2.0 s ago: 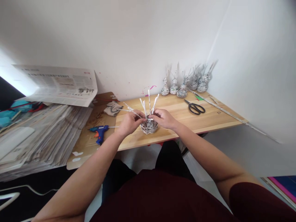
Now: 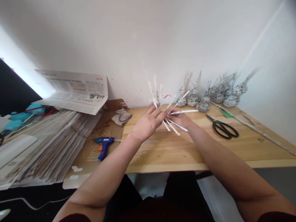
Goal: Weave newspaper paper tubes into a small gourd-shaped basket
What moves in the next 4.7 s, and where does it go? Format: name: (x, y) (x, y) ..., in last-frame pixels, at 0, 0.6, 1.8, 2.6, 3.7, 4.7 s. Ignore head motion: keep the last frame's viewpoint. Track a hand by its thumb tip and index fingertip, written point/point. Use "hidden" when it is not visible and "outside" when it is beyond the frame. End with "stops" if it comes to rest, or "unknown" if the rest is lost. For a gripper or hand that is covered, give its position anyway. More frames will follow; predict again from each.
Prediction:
partly woven newspaper gourd basket: (164, 120) (163, 128) (162, 130) (161, 131) (163, 129) (163, 125)
left hand: (161, 118)/(166, 117) (161, 117)/(159, 118) (161, 121)/(158, 118) (160, 118)/(157, 118) (162, 118)/(159, 120) (160, 120)/(159, 109)

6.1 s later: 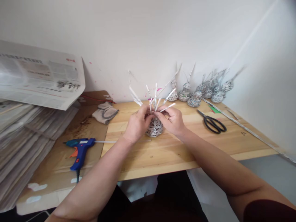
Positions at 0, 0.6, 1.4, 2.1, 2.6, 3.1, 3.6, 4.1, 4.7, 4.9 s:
partly woven newspaper gourd basket: (154, 126) (154, 128) (154, 129) (154, 129) (154, 131) (147, 124) (148, 127) (149, 126) (145, 118) (145, 125)
left hand: (152, 115)/(152, 111) (154, 114)/(152, 112) (156, 117)/(155, 108) (154, 113)/(154, 112) (155, 114)/(153, 116) (148, 110)/(149, 110) (152, 112)/(152, 111) (149, 110)/(152, 106) (137, 102)/(140, 102) (145, 112)/(149, 108)
right hand: (155, 114)/(156, 113) (157, 111)/(157, 114) (158, 109)/(154, 110) (158, 109)/(158, 114) (159, 108)/(159, 113) (162, 111)/(166, 97) (154, 120)/(159, 100) (151, 118)/(151, 107) (163, 110)/(164, 109) (160, 113)/(162, 111)

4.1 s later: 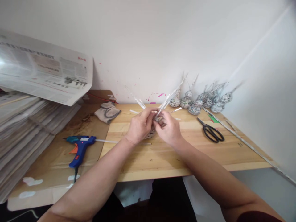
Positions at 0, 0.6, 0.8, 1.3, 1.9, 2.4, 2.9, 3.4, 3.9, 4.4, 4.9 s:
partly woven newspaper gourd basket: (151, 129) (148, 121) (148, 128) (149, 131) (151, 133) (153, 133) (149, 135) (151, 135) (151, 135) (153, 136) (154, 137)
left hand: (153, 114)/(156, 110) (142, 105)/(145, 105) (150, 115)/(153, 112) (156, 119)/(152, 114) (159, 119)/(157, 116) (159, 116)/(158, 118) (158, 117)/(153, 118) (157, 121)/(155, 116) (158, 123)/(155, 116) (160, 126)/(156, 120) (159, 126)/(157, 124)
right hand: (154, 122)/(155, 111) (167, 115)/(168, 114) (164, 118)/(166, 116) (159, 117)/(160, 117) (158, 117)/(160, 117) (161, 115)/(162, 116) (154, 119)/(159, 119) (154, 118)/(160, 117) (156, 119)/(159, 120) stops

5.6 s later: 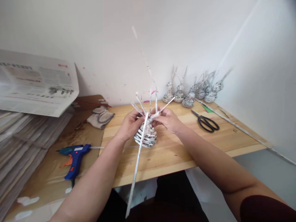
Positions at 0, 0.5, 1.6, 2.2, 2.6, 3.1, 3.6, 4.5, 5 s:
partly woven newspaper gourd basket: (146, 134) (145, 135) (151, 134) (153, 135) (155, 135) (150, 137) (148, 136) (147, 130) (143, 125)
left hand: (151, 119)/(147, 117) (151, 119)/(147, 116) (153, 119)/(147, 117) (152, 116)/(147, 118) (152, 117)/(147, 119) (153, 120)/(144, 119) (152, 119)/(142, 117) (150, 119)/(142, 119) (144, 114)/(137, 115)
right hand: (149, 117)/(152, 115) (149, 120)/(151, 117) (149, 116)/(154, 118) (150, 113)/(154, 115) (150, 113)/(153, 116) (149, 119)/(151, 114) (150, 122)/(151, 115) (149, 123)/(152, 117) (151, 117)/(152, 108)

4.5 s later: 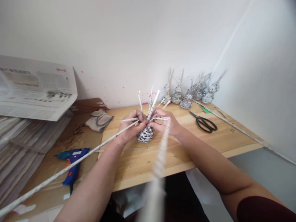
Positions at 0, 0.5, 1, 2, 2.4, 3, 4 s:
partly woven newspaper gourd basket: (146, 132) (142, 127) (142, 128) (141, 130) (143, 129) (145, 127) (145, 127)
left hand: (148, 121)/(140, 121) (142, 116)/(135, 117) (143, 116)/(137, 116) (143, 119)/(144, 120) (146, 120)/(143, 117) (147, 118)/(147, 115) (145, 117)/(144, 111)
right hand: (148, 125)/(150, 118) (149, 119)/(150, 110) (145, 122)/(145, 113) (145, 122)/(146, 122) (145, 120)/(148, 121) (148, 117)/(150, 118) (148, 116)/(151, 119)

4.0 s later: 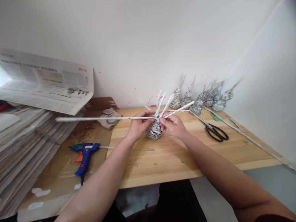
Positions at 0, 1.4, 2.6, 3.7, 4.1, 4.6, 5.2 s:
left hand: (156, 120)/(155, 114) (159, 123)/(157, 121) (158, 118)/(150, 113) (157, 121)/(155, 116) (157, 120)/(157, 116) (154, 118)/(155, 118) (156, 121)/(157, 122)

